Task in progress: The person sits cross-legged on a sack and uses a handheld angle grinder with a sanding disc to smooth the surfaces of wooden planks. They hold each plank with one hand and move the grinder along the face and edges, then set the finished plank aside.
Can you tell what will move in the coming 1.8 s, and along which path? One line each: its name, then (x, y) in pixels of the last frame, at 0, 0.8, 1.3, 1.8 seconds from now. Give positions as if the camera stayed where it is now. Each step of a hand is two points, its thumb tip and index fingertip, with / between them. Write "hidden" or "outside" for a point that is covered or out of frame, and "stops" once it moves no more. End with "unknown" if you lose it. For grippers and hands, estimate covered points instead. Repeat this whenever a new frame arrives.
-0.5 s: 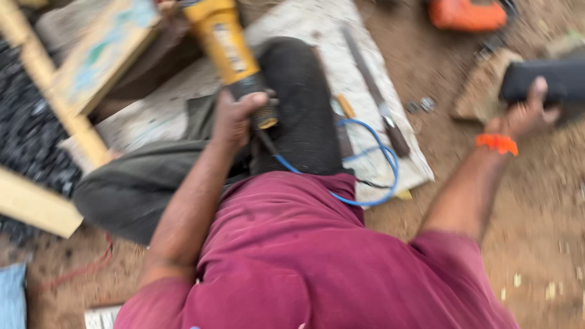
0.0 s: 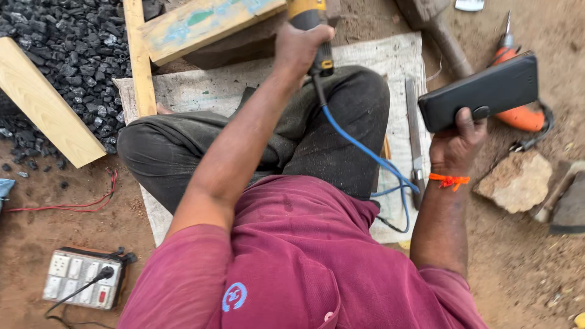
yellow angle grinder: (306, 9) (300, 3) outside outside
phone in black flip case: (478, 92) (466, 108) (516, 136) (493, 151)
left hand: (329, 35)/(318, 33) (325, 24)/(293, 31) (330, 17)/(295, 20) (443, 142)/(457, 104)
right hand: (463, 111)/(475, 94) (452, 125)/(466, 114) (497, 145)/(514, 142) (477, 162)/(490, 163)

